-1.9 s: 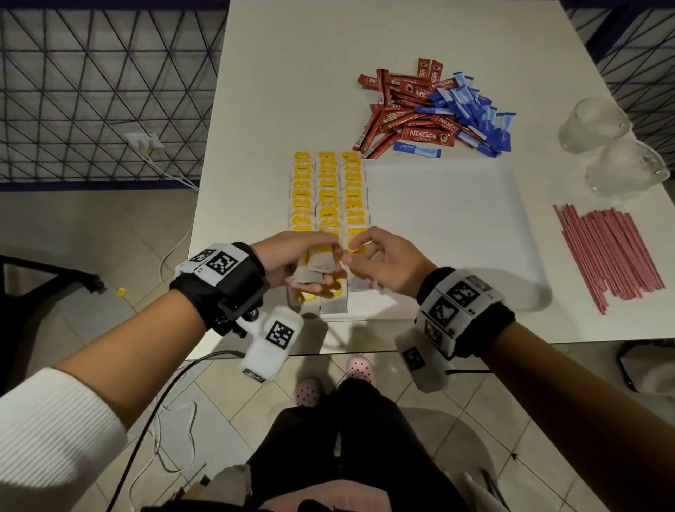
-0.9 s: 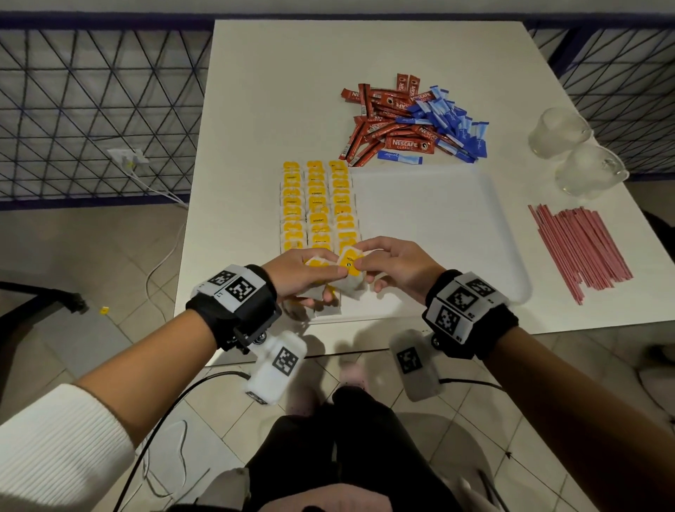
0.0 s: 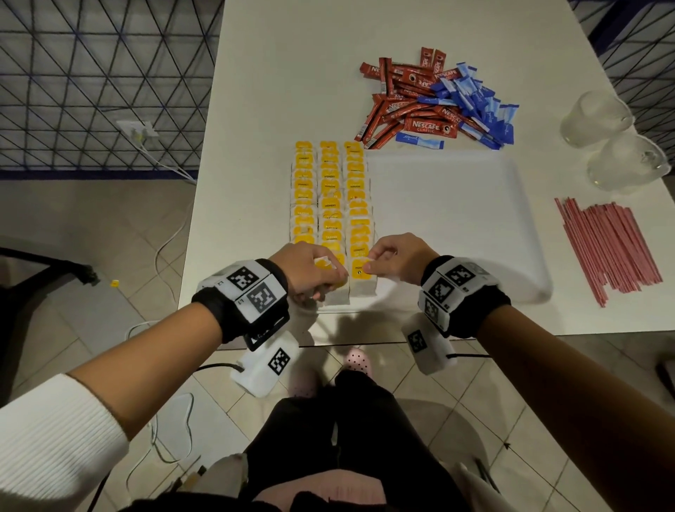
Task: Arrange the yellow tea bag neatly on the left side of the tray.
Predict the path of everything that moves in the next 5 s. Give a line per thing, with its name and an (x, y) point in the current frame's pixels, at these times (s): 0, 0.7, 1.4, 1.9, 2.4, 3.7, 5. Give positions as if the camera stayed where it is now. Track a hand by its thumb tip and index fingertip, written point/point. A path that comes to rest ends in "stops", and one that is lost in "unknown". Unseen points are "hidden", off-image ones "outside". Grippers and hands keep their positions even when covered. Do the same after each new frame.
yellow-tagged tea bag: hidden (334, 257) (356, 262) (368, 290) (365, 288) hidden hidden
yellow-tagged tea bag: hidden hidden hidden hidden hidden (351, 253) (360, 272)
left hand: (345, 275)/(348, 275) (348, 203)/(368, 245) (360, 254)/(353, 254) (366, 295)/(361, 281) (368, 297)/(350, 283) (352, 264)/(368, 247) (364, 270)/(341, 268)
right hand: (359, 267)/(368, 262) (352, 232)/(359, 236) (364, 249)/(375, 249) (371, 277)/(383, 276) (364, 273)/(371, 271) (346, 256)/(354, 243) (390, 248)/(389, 251)

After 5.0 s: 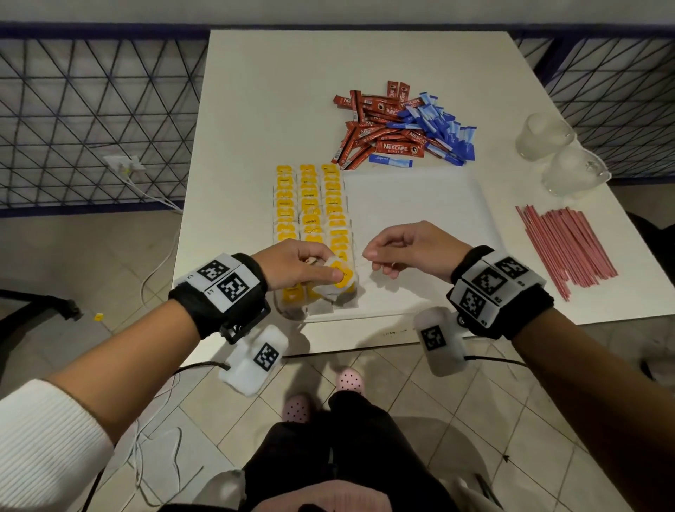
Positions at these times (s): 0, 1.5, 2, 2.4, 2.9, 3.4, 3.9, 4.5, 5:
yellow-tagged tea bag: (339, 278) (347, 298) stops
yellow-tagged tea bag: hidden hidden hidden (312, 282) (307, 277) (321, 302) (317, 301) (319, 294) (321, 294)
left hand: (343, 276)/(321, 275) (340, 287)/(332, 277) (352, 305)/(339, 293) (332, 301)/(327, 270) (311, 301)/(310, 269) (313, 310)/(301, 326) (320, 308)/(300, 295) (325, 307)/(308, 292) (321, 297)/(309, 291)
right hand: (365, 254)/(363, 256) (349, 289)/(349, 284) (348, 287)/(353, 278) (326, 283)/(325, 268) (310, 280)/(321, 279) (321, 304)/(331, 305) (322, 299)/(332, 300) (322, 300)/(336, 286) (326, 292)/(334, 285)

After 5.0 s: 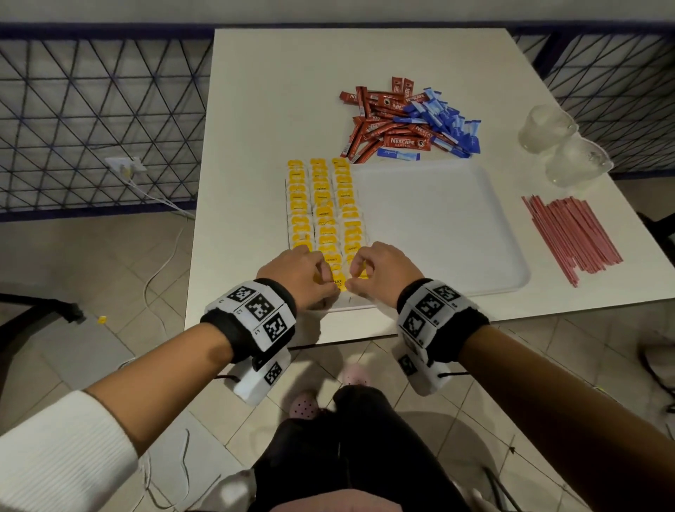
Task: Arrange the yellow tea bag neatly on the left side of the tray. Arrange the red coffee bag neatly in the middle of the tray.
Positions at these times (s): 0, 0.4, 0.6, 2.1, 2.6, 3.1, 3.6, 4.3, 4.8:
bunch of red coffee sachets: (363, 138) (363, 138) (363, 138) (368, 123) (357, 127) (352, 121) (372, 29) (326, 63) (329, 91)
left hand: (339, 285)/(327, 281) (357, 131)/(354, 128) (365, 105)/(353, 99) (357, 141)/(349, 115) (349, 147)/(337, 139) (342, 132)/(330, 142) (344, 36)/(341, 63) (340, 58)/(347, 68) (342, 80)/(347, 98)
right hand: (344, 280)/(351, 274) (433, 137)/(429, 140) (449, 119)/(441, 117) (393, 147)/(377, 116) (378, 142)/(372, 122) (377, 136)/(378, 130) (361, 54)/(365, 61) (330, 93)/(323, 92) (378, 103)/(375, 84)

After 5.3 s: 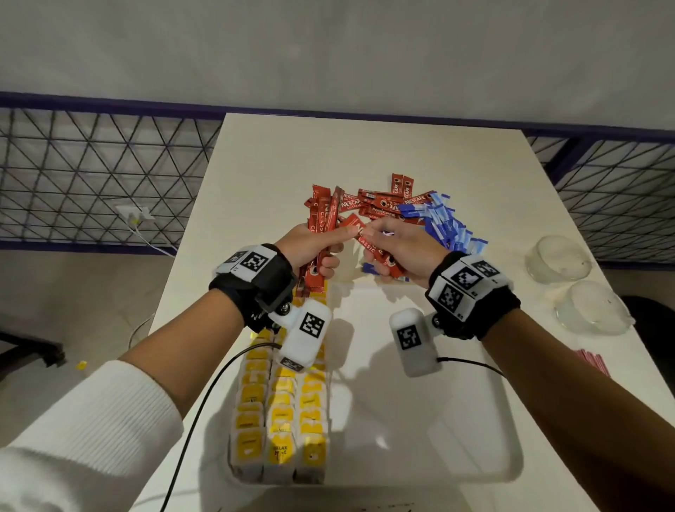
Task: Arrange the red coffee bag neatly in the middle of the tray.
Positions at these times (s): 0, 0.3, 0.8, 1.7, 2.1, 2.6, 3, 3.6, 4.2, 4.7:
bunch of red coffee sachets: (320, 232) (310, 236) (302, 254) (283, 265) (308, 279) (314, 273) (341, 271) (338, 268) (316, 265) (294, 271)
red Nescafe sachet: (373, 246) (363, 249) (377, 296) (358, 294) stops
red Nescafe sachet: hidden hidden hidden hidden (336, 265) (373, 263) (395, 265) (407, 272) (391, 283) (365, 306)
left hand: (358, 232)/(341, 239) (345, 234)/(329, 239) (331, 245)/(325, 260) (313, 261)/(296, 272) (343, 274)/(334, 297) (353, 265)/(348, 294) (378, 258)/(362, 288) (369, 273)/(365, 280) (349, 270)/(335, 277) (322, 274)/(313, 285)
right hand: (362, 229)/(360, 236) (359, 252)/(355, 248) (386, 295)/(391, 299) (364, 296)/(378, 305) (347, 254)/(352, 255) (382, 247)/(394, 253) (360, 268)/(379, 275) (399, 269)/(391, 267) (399, 283)/(395, 283) (377, 312)/(382, 313)

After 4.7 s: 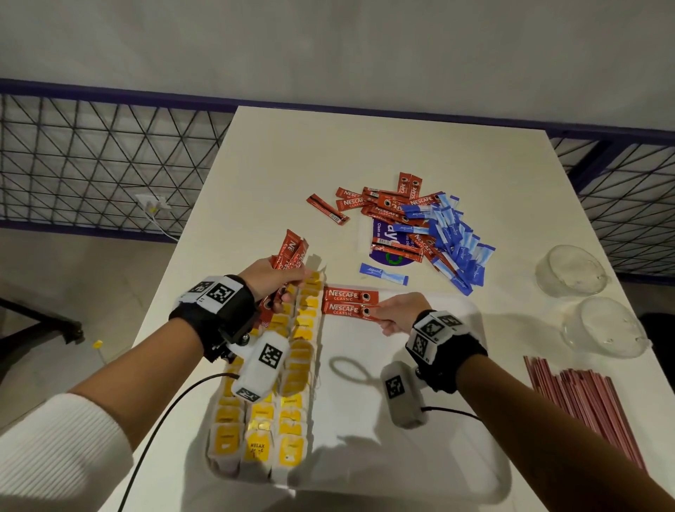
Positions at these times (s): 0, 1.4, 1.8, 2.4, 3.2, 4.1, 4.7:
bunch of red coffee sachets: (284, 268) (290, 276) (304, 285) (315, 289) (300, 271) (279, 279) (287, 282)
red Nescafe sachet: hidden hidden hidden (362, 280) (340, 267) (355, 329) (350, 326)
left hand: (313, 273)/(302, 284) (322, 280)/(302, 290) (330, 285)/(325, 303) (351, 297)/(338, 307) (335, 261)/(319, 285) (305, 278)/(296, 285) (310, 278)/(306, 289)
right hand: (370, 315)/(376, 317) (361, 307)/(378, 313) (366, 279)/(377, 290) (372, 267)/(378, 267) (344, 293)/(351, 287) (382, 336)/(382, 326) (368, 327)/(382, 319)

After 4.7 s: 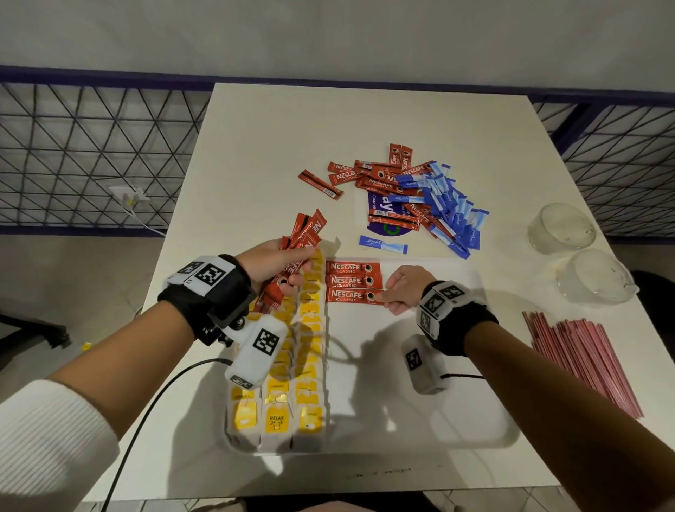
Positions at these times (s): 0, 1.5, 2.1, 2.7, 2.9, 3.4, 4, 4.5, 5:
bunch of red coffee sachets: (292, 254) (297, 254) (313, 253) (296, 257) (296, 253) (292, 251) (294, 254) (299, 256) (327, 278)
red Nescafe sachet: hidden (369, 227) (361, 257) (370, 306) (361, 315) (356, 310) (357, 309) (356, 309) (362, 309)
left hand: (316, 250)/(312, 260) (321, 268)/(315, 265) (343, 246)/(340, 266) (322, 259)/(311, 271) (320, 256)/(309, 266) (318, 256)/(301, 266) (319, 262)/(302, 271) (324, 266)/(307, 271) (357, 269)/(364, 290)
right hand: (373, 297)/(387, 287) (378, 204)/(382, 204) (350, 262)/(354, 254) (395, 309)/(389, 307) (387, 318)/(386, 315) (379, 311)/(386, 304) (371, 313)/(387, 304) (375, 320)/(388, 306) (354, 260)/(355, 255)

